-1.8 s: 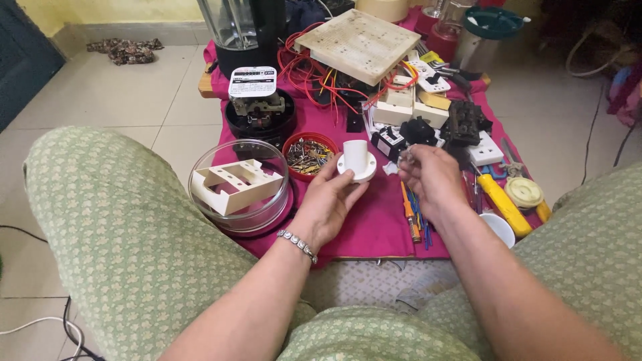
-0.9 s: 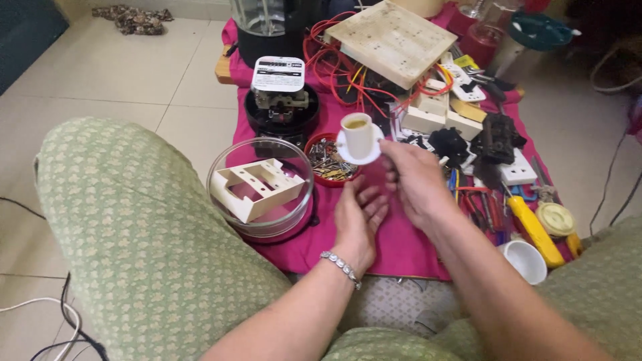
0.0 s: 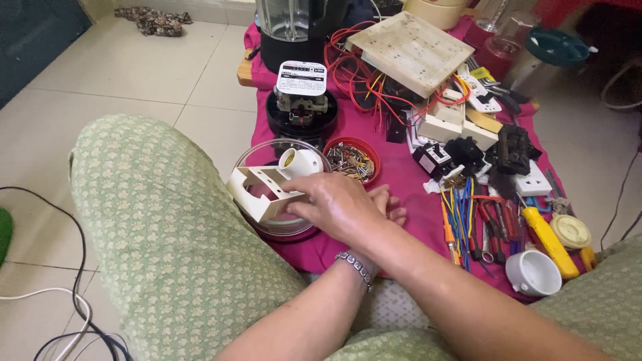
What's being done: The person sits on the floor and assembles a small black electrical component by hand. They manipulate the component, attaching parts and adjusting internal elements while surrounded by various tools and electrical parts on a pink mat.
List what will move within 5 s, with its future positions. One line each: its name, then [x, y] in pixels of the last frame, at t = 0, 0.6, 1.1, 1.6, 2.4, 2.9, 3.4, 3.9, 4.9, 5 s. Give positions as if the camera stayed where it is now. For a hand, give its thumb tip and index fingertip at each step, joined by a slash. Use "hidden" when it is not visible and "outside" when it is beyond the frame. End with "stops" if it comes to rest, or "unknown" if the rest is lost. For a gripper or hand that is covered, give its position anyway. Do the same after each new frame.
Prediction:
cream plastic switch box: [263, 192] [274, 183] stops
small black circuit breaker with white label: [433, 159] [433, 159] [433, 159] [435, 159] [402, 192] [403, 197] [400, 198] [403, 205] [401, 210] [406, 209]
small grey cleaning wad: hidden hidden hidden hidden hidden [430, 186] [418, 193] [427, 185] [424, 193] [424, 194]
left hand: [383, 193]/[382, 186] [389, 197]/[392, 189] [386, 195]/[387, 185] [390, 197]/[389, 188] [398, 178]/[389, 188] [416, 206]/[398, 186] [416, 205]/[399, 187] [421, 225]/[398, 180] [411, 228]/[405, 198] [411, 228]/[405, 196]
right hand: [296, 207]/[285, 192] [329, 190]/[322, 177] [445, 182]/[449, 177] [435, 169]/[452, 161] [436, 202]/[437, 185] [435, 193]/[436, 183] [426, 200]/[425, 194] [433, 193]/[430, 182] [418, 201]/[416, 195] [430, 202]/[428, 198]

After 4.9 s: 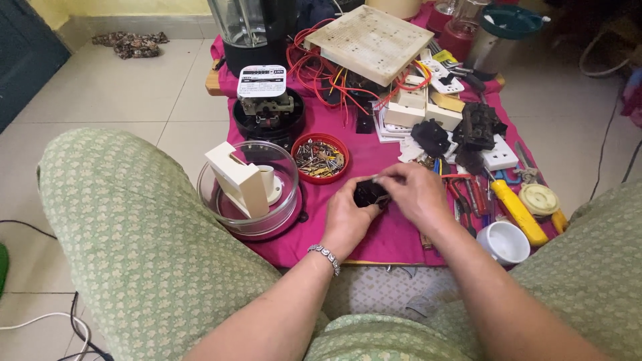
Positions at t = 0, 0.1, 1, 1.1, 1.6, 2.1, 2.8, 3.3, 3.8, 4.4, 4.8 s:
small black circuit breaker with white label: [370, 194] [374, 193] [372, 183] [374, 184] [359, 180] [360, 179] [364, 184] stops
small grey cleaning wad: [389, 175] [389, 176] [393, 155] [384, 160] hidden hidden [372, 163] [373, 165] [384, 163] [386, 163] [381, 166]
left hand: [379, 209]/[372, 181] [379, 209]/[372, 180] [360, 164]/[360, 173] [365, 165]/[365, 172] [349, 167]/[357, 172] [346, 166]/[359, 174] [357, 161]/[361, 176] [358, 163]/[361, 180] [356, 161]/[361, 180] [357, 159]/[358, 177] [362, 161]/[361, 178]
right hand: [383, 183]/[382, 178] [395, 183]/[395, 179] [398, 162]/[399, 151] [391, 164]/[388, 157] [359, 187]/[357, 179] [365, 183]/[363, 175] [381, 166]/[378, 159] [380, 168]/[378, 162] [388, 157]/[389, 155] [389, 163]/[387, 159] [383, 166]/[383, 162]

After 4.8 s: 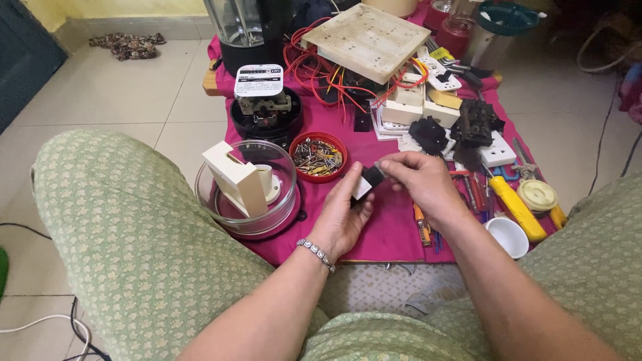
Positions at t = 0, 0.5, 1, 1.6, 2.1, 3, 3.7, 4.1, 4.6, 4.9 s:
small black circuit breaker with white label: [366, 183] [364, 179] [367, 185] [370, 189] [348, 178] [360, 189] [347, 175] [353, 181] [355, 179] [358, 183]
small grey cleaning wad: [379, 165] [385, 157] [374, 159] [377, 161] [345, 186] [367, 170] [354, 180] [361, 176] [363, 170] [368, 167]
left hand: [359, 160]/[359, 177] [344, 156]/[364, 177] [354, 163]/[364, 181] [359, 168]/[367, 189] [332, 160]/[349, 177] [350, 167]/[359, 186] [328, 159]/[347, 177] [338, 164]/[354, 184] [341, 151]/[363, 180] [353, 155]/[368, 181]
right hand: [381, 165]/[381, 161] [389, 160]/[387, 152] [380, 166]/[378, 158] [383, 168]/[380, 161] [353, 191]/[348, 183] [375, 176]/[371, 170] [362, 186]/[358, 178] [368, 184]/[364, 176] [370, 177]/[365, 169] [375, 173]/[371, 165]

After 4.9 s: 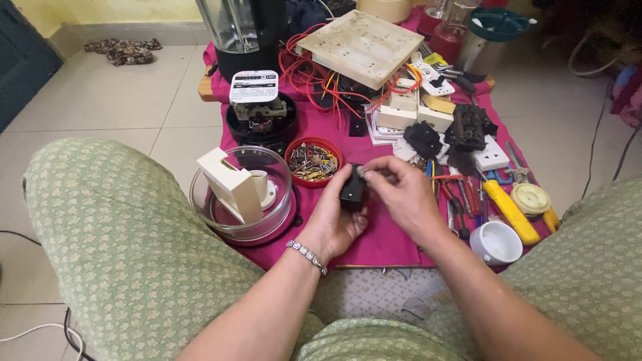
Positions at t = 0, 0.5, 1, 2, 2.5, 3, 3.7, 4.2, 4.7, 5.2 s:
small black circuit breaker with white label: [352, 188] [339, 179] [351, 182] [343, 186] [359, 186] [367, 186] [364, 182] [356, 182] [364, 187] [366, 185]
small grey cleaning wad: [361, 171] [351, 179] [370, 164] [353, 179] [372, 174] [379, 168] [395, 159] [369, 170] [371, 167] [379, 160]
left hand: [346, 160]/[362, 185] [319, 163]/[343, 181] [349, 163]/[348, 176] [342, 165]/[347, 178] [352, 174]/[347, 176] [352, 172]/[354, 173] [351, 164]/[351, 177] [347, 166]/[353, 173] [356, 169]/[359, 174] [356, 169]/[360, 175]
right hand: [368, 178]/[365, 169] [357, 186]/[354, 178] [376, 174]/[373, 165] [360, 185]/[358, 178] [377, 182]/[376, 179] [383, 176]/[383, 170] [403, 165]/[401, 160] [376, 174]/[371, 166] [378, 174]/[375, 166] [386, 166]/[384, 160]

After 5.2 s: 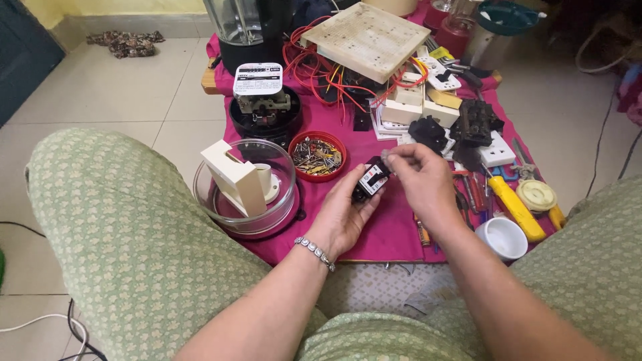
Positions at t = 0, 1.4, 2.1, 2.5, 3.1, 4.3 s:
small grey cleaning wad: [385, 155] [377, 164] [379, 163] [388, 161] [382, 169] [378, 168]
left hand: [362, 164]/[365, 170] [362, 164]/[359, 175] [351, 161]/[361, 175] [352, 160]/[358, 177] [348, 160]/[356, 177] [339, 170]/[368, 184]
right hand: [392, 161]/[389, 155] [383, 166]/[380, 161] [384, 168]/[381, 161] [392, 167]/[390, 156] [382, 169]/[384, 156] [384, 174]/[381, 160]

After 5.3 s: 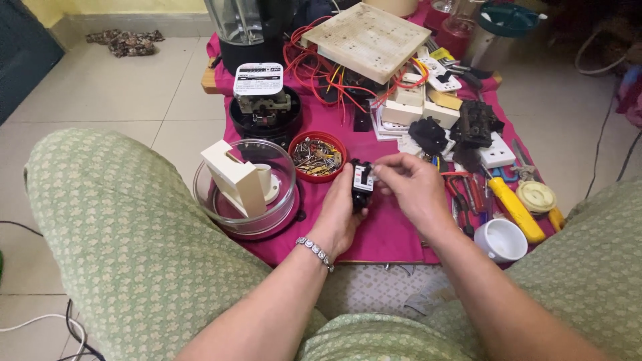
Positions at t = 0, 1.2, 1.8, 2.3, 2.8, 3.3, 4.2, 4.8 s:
small black circuit breaker with white label: [362, 183] [360, 181] [358, 181] [366, 182] [371, 195] [370, 195] [362, 189] [354, 181]
small grey cleaning wad: [373, 170] [366, 173] [365, 178] [381, 160] [376, 174] [374, 175] [376, 179] [357, 184]
left hand: [348, 159]/[359, 172] [356, 166]/[351, 164] [344, 160]/[350, 165] [348, 156]/[362, 171] [363, 169]/[372, 186] [360, 169]/[366, 188] [349, 168]/[359, 187] [346, 157]/[350, 169]
right hand: [379, 172]/[378, 165] [370, 176]/[368, 170] [367, 180]/[364, 171] [389, 166]/[385, 156] [384, 176]/[377, 169] [384, 178]/[376, 167] [382, 182]/[376, 173] [362, 188]/[360, 180]

